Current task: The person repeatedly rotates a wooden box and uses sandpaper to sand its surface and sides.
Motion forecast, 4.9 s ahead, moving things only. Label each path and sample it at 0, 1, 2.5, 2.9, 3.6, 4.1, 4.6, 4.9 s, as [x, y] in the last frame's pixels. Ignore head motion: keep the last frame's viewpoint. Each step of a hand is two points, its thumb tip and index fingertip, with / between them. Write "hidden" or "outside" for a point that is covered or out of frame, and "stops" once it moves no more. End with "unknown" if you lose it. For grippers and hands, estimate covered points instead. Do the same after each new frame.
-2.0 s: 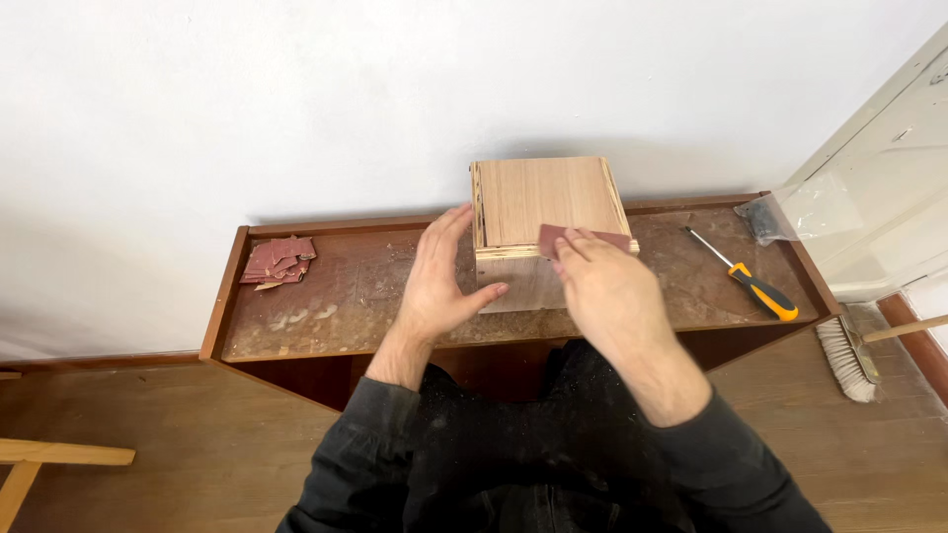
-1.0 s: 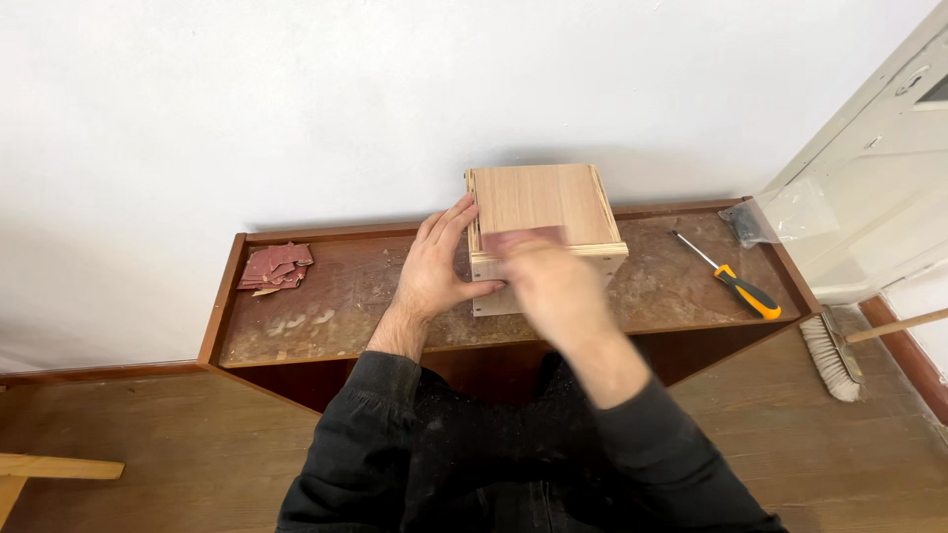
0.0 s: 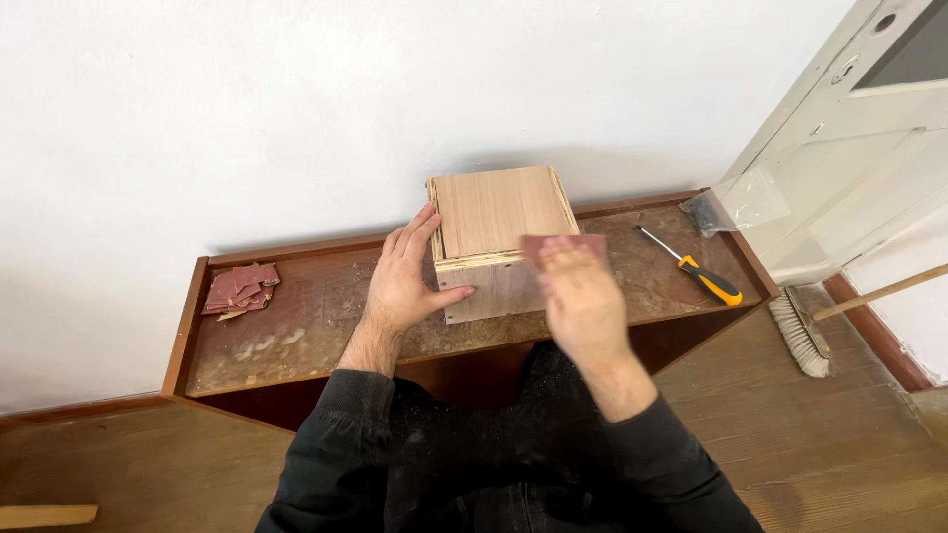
reddish sandpaper sheet: [563, 250] [475, 265] [530, 250] [523, 237] [548, 228] [562, 234] [564, 241] [524, 232]
right hand: [539, 274]/[537, 254] [460, 290]/[452, 274] [512, 274]/[511, 257] [517, 251]/[511, 247] [528, 245]/[525, 238] [536, 255]/[537, 249] [541, 260]/[542, 253] [501, 260]/[497, 255]

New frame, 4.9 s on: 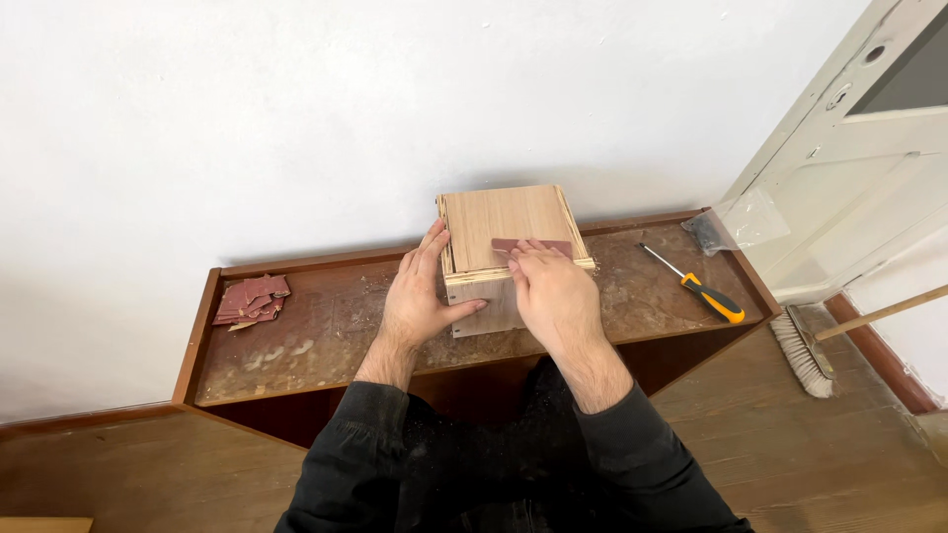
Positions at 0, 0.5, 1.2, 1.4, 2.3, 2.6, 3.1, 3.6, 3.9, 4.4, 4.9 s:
reddish sandpaper sheet: [532, 250] [473, 276] [510, 274] [584, 264] [532, 268] [587, 266] [603, 270] [595, 298] [605, 279] [638, 277] [650, 300]
left hand: [487, 307]/[448, 234] [478, 303]/[447, 235] [482, 309]/[449, 235] [485, 307]/[447, 234] [486, 307]/[448, 234] [487, 308]/[447, 235] [488, 309]/[448, 237] [487, 309]/[447, 236] [486, 309]/[446, 236] [488, 311]/[446, 238] [481, 303]/[435, 258]
right hand: [509, 277]/[504, 272] [462, 304]/[458, 291] [490, 299]/[486, 294] [557, 281]/[557, 267] [515, 293]/[506, 286] [590, 286]/[581, 265] [599, 285]/[593, 265] [597, 304]/[585, 309] [604, 294]/[587, 312] [654, 268]/[645, 270] [595, 259]/[579, 264]

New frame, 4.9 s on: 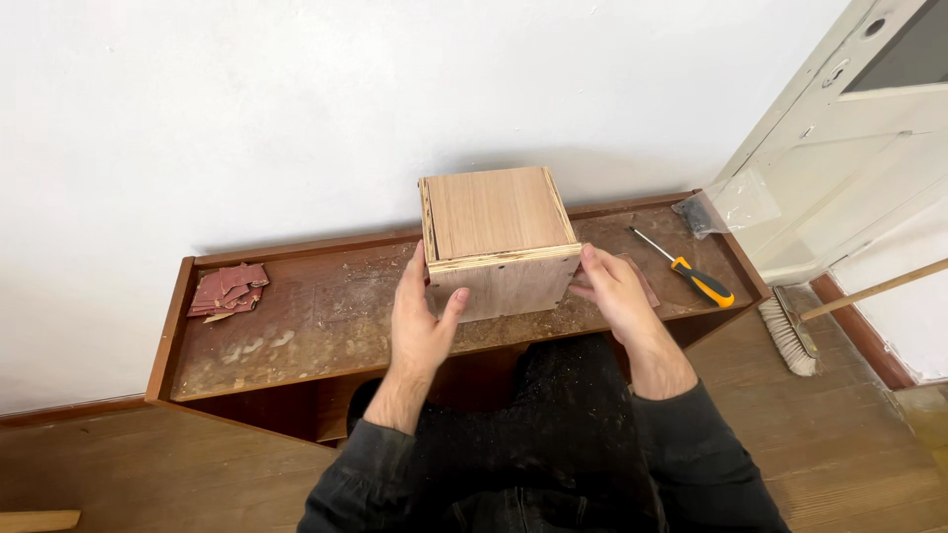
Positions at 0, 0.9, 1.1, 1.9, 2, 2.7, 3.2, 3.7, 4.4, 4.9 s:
light plywood box: [498, 241] [483, 223] [480, 223] [486, 222] [486, 226] [486, 236] stops
reddish sandpaper sheet: [640, 281] [640, 281] [640, 281] [640, 281] [640, 281] [640, 281] [640, 281] [619, 278] [514, 217] [537, 218]
left hand: [465, 288]/[417, 242] [514, 264]/[483, 201] [421, 241]/[377, 225] [439, 244]/[414, 218] [444, 244]/[413, 217] [446, 247]/[413, 219] [450, 251]/[409, 216] [466, 292]/[417, 195] [448, 293]/[423, 196] [450, 294]/[425, 198]
right hand: [582, 242]/[566, 246] [582, 245]/[575, 220] [569, 248]/[559, 229] [550, 264]/[559, 217] [546, 272]/[556, 224] [531, 289]/[548, 240] [554, 258]/[556, 241] [605, 293]/[642, 269] [525, 239]/[515, 219] [521, 232]/[529, 218]

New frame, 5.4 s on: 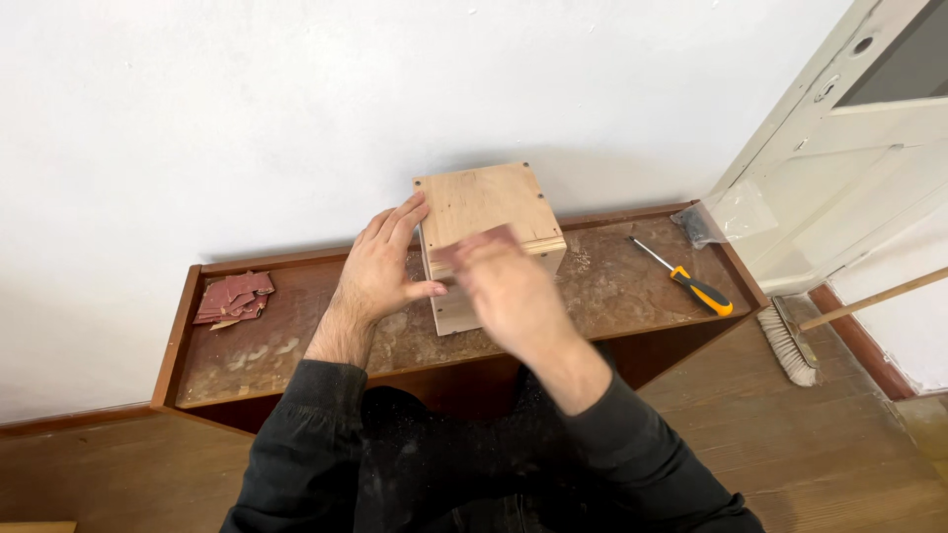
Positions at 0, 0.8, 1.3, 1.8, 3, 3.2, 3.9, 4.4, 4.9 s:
reddish sandpaper sheet: [474, 246] [456, 246] [455, 256] [491, 248] [479, 216] [442, 243] [441, 240] [482, 187] [431, 196]
left hand: [459, 297]/[428, 207] [457, 294]/[428, 211] [451, 294]/[427, 212] [462, 293]/[425, 211] [463, 294]/[426, 210] [459, 295]/[425, 211] [462, 294]/[425, 211] [469, 292]/[428, 206] [474, 286]/[448, 253]
right hand: [457, 272]/[456, 264] [425, 278]/[429, 260] [437, 289]/[433, 263] [466, 278]/[473, 258] [455, 239]/[457, 234] [424, 276]/[425, 276] [427, 270]/[432, 270] [476, 203]/[485, 208] [424, 217]/[439, 221]

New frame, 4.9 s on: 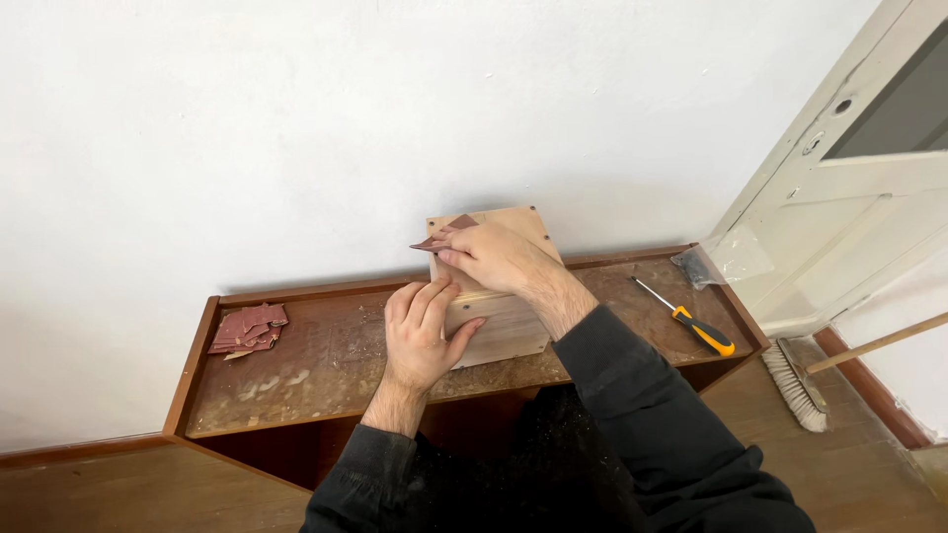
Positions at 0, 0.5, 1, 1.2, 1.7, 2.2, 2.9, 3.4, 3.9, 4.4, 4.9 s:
reddish sandpaper sheet: [446, 234] [467, 212] [446, 234] [481, 211] [474, 229] [450, 244] [521, 216] [511, 227] [509, 225] [503, 236] [479, 253]
right hand: [437, 253]/[450, 258] [470, 220]/[478, 226] [442, 253]/[441, 249] [474, 223]/[480, 225] [463, 245]/[466, 239] [452, 257]/[452, 247] [518, 227]/[518, 218] [507, 242]/[507, 241] [511, 245]/[503, 234] [499, 251]/[494, 246] [478, 274]/[474, 272]

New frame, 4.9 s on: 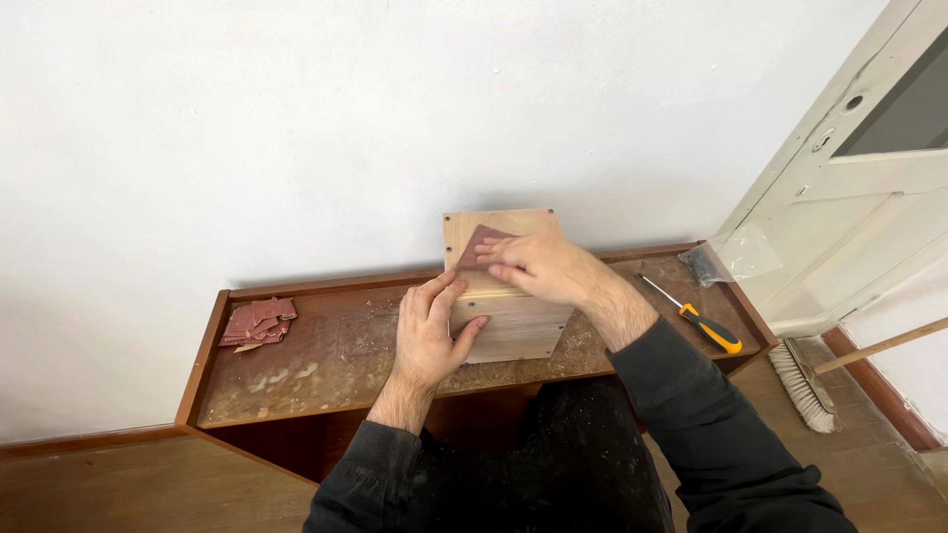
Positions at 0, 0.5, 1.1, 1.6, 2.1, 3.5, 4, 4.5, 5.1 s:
reddish sandpaper sheet: [484, 247] [497, 273] [503, 269] [470, 276] [534, 256] [511, 269] [475, 286] [500, 279] [550, 269]
left hand: [486, 320]/[463, 285] [489, 313]/[463, 284] [487, 335]/[454, 238] stops
right hand: [483, 268]/[479, 266] [492, 298]/[497, 297] [479, 297]/[480, 280] [467, 305]/[465, 275] [514, 281]/[519, 261] [491, 295]/[500, 281] [454, 320]/[457, 293] [473, 302]/[484, 291] [537, 293]/[534, 274]

